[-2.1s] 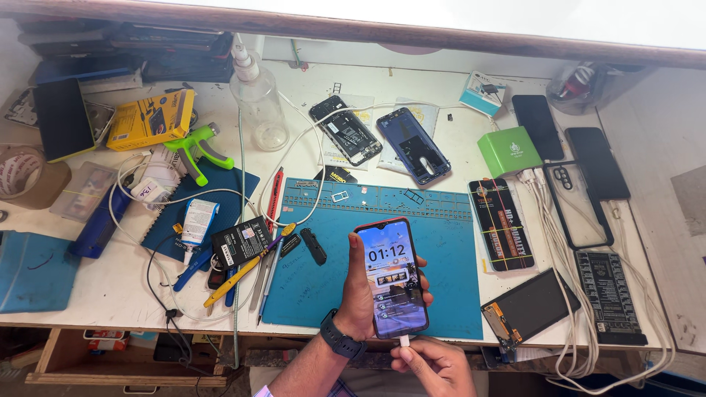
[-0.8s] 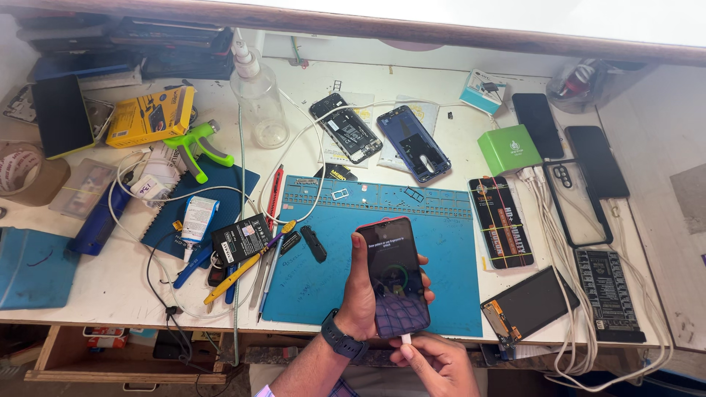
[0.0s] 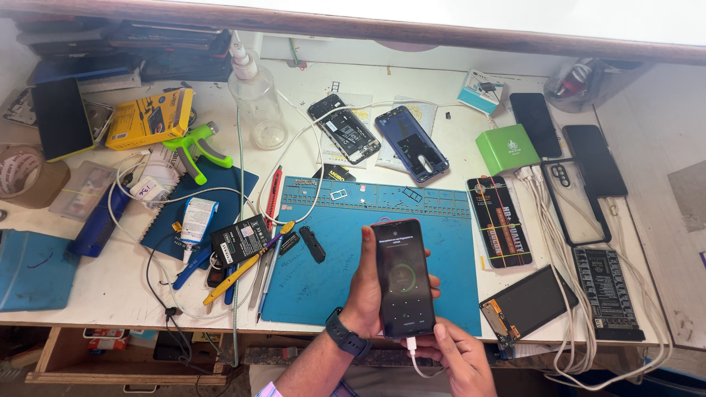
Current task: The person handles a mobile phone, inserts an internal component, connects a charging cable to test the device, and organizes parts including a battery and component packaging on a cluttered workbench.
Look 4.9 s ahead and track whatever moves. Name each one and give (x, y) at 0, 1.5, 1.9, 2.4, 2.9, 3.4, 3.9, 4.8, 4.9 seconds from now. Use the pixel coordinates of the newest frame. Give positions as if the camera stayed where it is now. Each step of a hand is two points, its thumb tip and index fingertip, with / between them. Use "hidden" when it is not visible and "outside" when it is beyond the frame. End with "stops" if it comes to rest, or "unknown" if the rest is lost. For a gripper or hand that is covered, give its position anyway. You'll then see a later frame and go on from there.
smartphone in red case: (403, 278) (438, 274) (438, 274) (438, 274) (436, 269) (518, 265) (568, 261) (565, 267) (565, 267)
white charging cable: (416, 362) (554, 334) stops
opened phone with exposed battery: (344, 129) (344, 129) (344, 129) (344, 129) (344, 129) (344, 129) (344, 129) (336, 118) (334, 118)
left hand: (358, 231)/(423, 254) (373, 288)/(370, 292) (382, 307)/(354, 320) (362, 316)/(345, 320) (379, 309)/(353, 317) (368, 291)/(352, 317) (396, 299)/(368, 316) stops
right hand: (444, 326)/(417, 318) (457, 321)/(459, 325) (471, 324)/(478, 342) (437, 303)/(452, 318) (408, 292)/(463, 231) (498, 292)/(567, 248) (539, 279)/(606, 247) (337, 148)/(354, 111) (334, 145)/(353, 108)

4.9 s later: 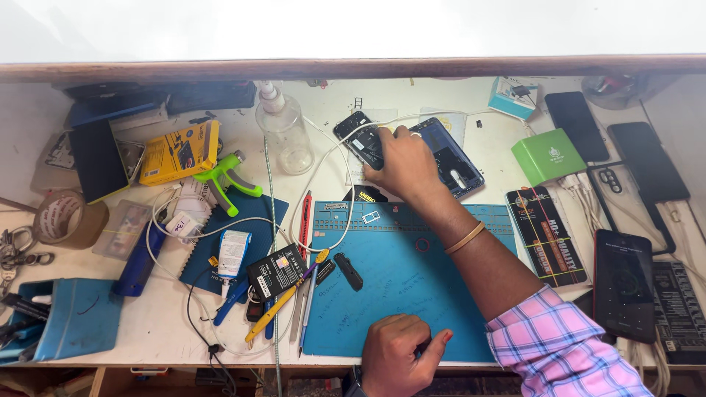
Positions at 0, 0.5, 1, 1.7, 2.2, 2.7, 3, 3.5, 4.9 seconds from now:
opened phone with exposed battery: (364, 141) (426, 232) (439, 340) (434, 332) (441, 307) (439, 309) (435, 310) (435, 309) (419, 306)
left hand: (446, 334)/(419, 352) (432, 334)/(405, 352) (439, 373)/(438, 302) (436, 367)/(429, 309) (450, 335)/(439, 281) (408, 334)/(391, 286) (406, 335)/(389, 289) (402, 334)/(389, 288) (344, 288)/(340, 273)
right hand: (365, 169)/(383, 129) (438, 265)/(453, 227) (452, 373)/(474, 342) (447, 253)/(453, 252) (437, 338)/(451, 278) (417, 379)/(427, 296) (438, 350)/(439, 297) (455, 394)/(440, 371) (449, 337)/(455, 280)

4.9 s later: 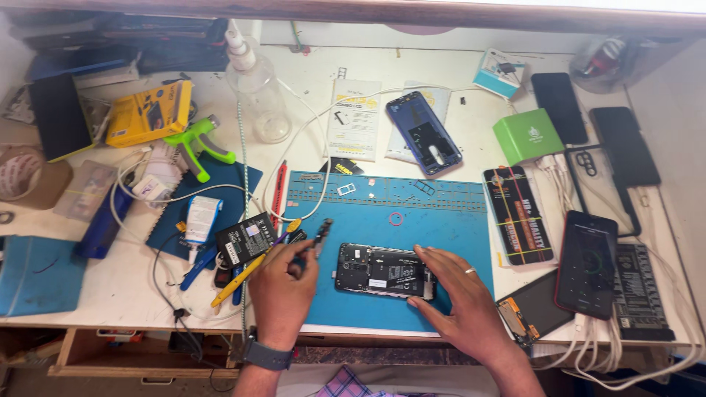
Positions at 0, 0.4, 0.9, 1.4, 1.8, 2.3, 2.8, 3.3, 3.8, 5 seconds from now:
opened phone with exposed battery: (384, 272) (389, 270) (390, 271) (386, 284) (390, 299) hidden hidden hidden (383, 287) (397, 283)
blue phone back cover: (424, 133) (424, 133) (425, 140) (420, 242) (391, 275) (392, 277) (390, 278) (388, 282) (449, 269) (397, 302)
black SIM tray: (424, 187) (424, 187) (424, 187) (424, 187) (424, 187) (421, 185) (413, 249) (391, 285) hidden hidden
left hand: (312, 254)/(308, 240) (379, 301)/(368, 246) (376, 296)/(376, 243) (375, 301)/(363, 255) (376, 307)/(359, 236) (376, 310)/(359, 238) (375, 311)/(358, 238) (379, 315)/(359, 240) (375, 315)/(367, 239) (377, 308)/(370, 264)
right hand: (411, 302)/(420, 247) (421, 217)/(453, 166) (430, 180)/(458, 125) (446, 285)/(448, 212) (425, 302)/(417, 232) (423, 191)/(429, 185) (417, 249)/(416, 243) (399, 316)/(399, 247) (454, 307)/(471, 229) (407, 321)/(415, 229)

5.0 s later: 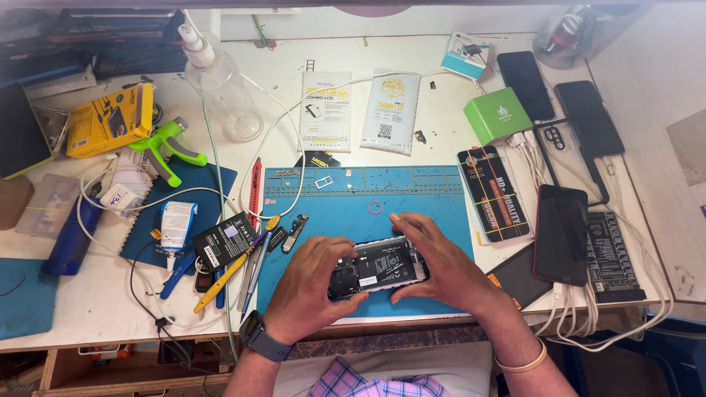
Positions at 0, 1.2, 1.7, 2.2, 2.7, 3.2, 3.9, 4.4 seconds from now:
opened phone with exposed battery: (376, 268) (373, 264) (360, 264) (346, 271) (371, 284) (371, 284) (371, 284) hidden
white Combo LCD pouch: (325, 111) (325, 111) (320, 111) (352, 123) (406, 220) (435, 232) (425, 232) (406, 240)
left hand: (362, 296)/(351, 253) (364, 291)/(355, 247) (364, 291)/(355, 248) (362, 293)/(353, 247) (350, 241)/(345, 219) (382, 264)/(363, 224) (384, 277)/(391, 260) (373, 261)/(378, 235)
right hand: (393, 306)/(394, 215) (359, 142)/(389, 108) (329, 141)/(352, 104) (381, 126)/(383, 108) (452, 200)/(451, 158) (481, 215)/(422, 179) (461, 200)/(397, 188) (419, 218)/(382, 201)

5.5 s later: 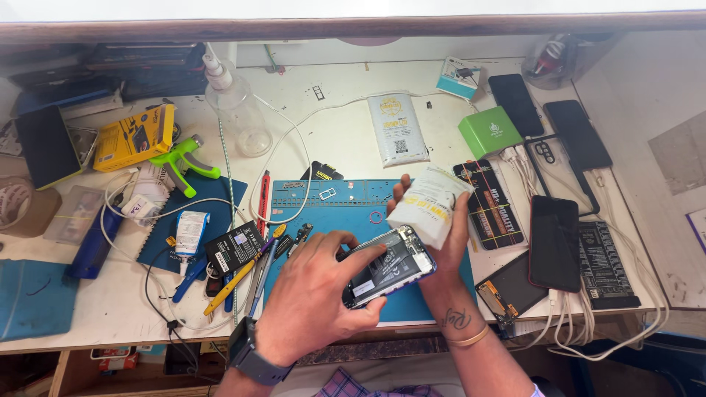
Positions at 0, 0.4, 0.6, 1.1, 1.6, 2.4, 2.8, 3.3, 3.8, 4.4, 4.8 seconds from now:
opened phone with exposed battery: (386, 268) (376, 258) (380, 274) (391, 288) hidden hidden hidden hidden hidden hidden hidden
white Combo LCD pouch: (430, 205) (429, 217) (424, 222) (425, 220) (390, 246) (332, 153) (331, 133) (325, 136) stops
left hand: (378, 302)/(377, 248) (377, 288)/(365, 234) (393, 286)/(371, 237) (393, 321)/(386, 267) (391, 308)/(378, 254) (328, 177)/(341, 154) (336, 166)/(343, 148) (405, 297)/(414, 246) (410, 300)/(414, 247) (398, 320)/(408, 256) (366, 284)/(366, 263)
right hand: (471, 193)/(420, 174) (456, 203)/(420, 179) (441, 217)/(401, 189) (451, 206)/(399, 190) (401, 239)/(360, 228) (395, 272)/(390, 258) (394, 274)/(389, 264) (371, 294)/(372, 246) (382, 271)/(380, 239) (391, 276)/(386, 244) (390, 283)/(391, 301)

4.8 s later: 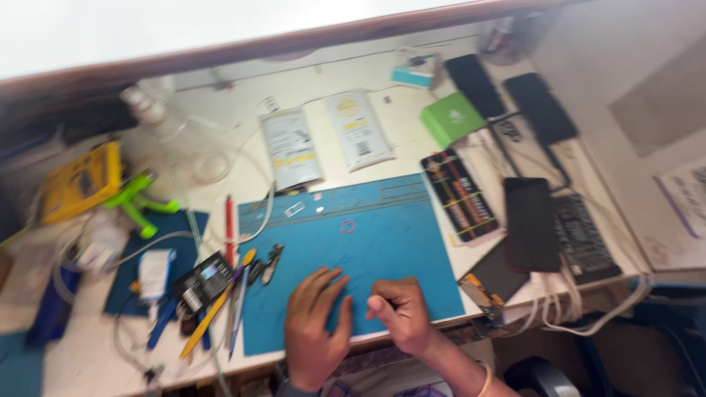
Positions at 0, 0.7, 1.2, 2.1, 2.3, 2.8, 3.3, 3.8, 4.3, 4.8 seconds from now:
black smartphone: (475, 86) (475, 86) (475, 86) (475, 86) (469, 81) (480, 69) (422, 104) (389, 158) (386, 161) (349, 250)
clear phone case with black rim: (529, 151) (529, 151) (529, 151) (529, 151) (529, 151) (529, 151) (515, 154) (494, 158) (488, 158) (494, 144)
left hand: (346, 300)/(343, 278) (347, 308)/(343, 301) (344, 310)/(341, 301) (349, 305)/(347, 295) (351, 307)/(349, 299) (352, 309)/(350, 301) (351, 275)/(337, 243) (370, 165)/(375, 153) (365, 170)/(368, 158) (310, 248)/(327, 243)
right hand: (369, 295)/(375, 312) (362, 287)/(360, 292) (360, 284)/(357, 289) (487, 94)/(500, 80) (462, 99)/(493, 78) (463, 80)/(482, 55) (434, 121)/(430, 67) (442, 153)/(427, 114) (443, 138)/(439, 134) (402, 205)/(387, 159)

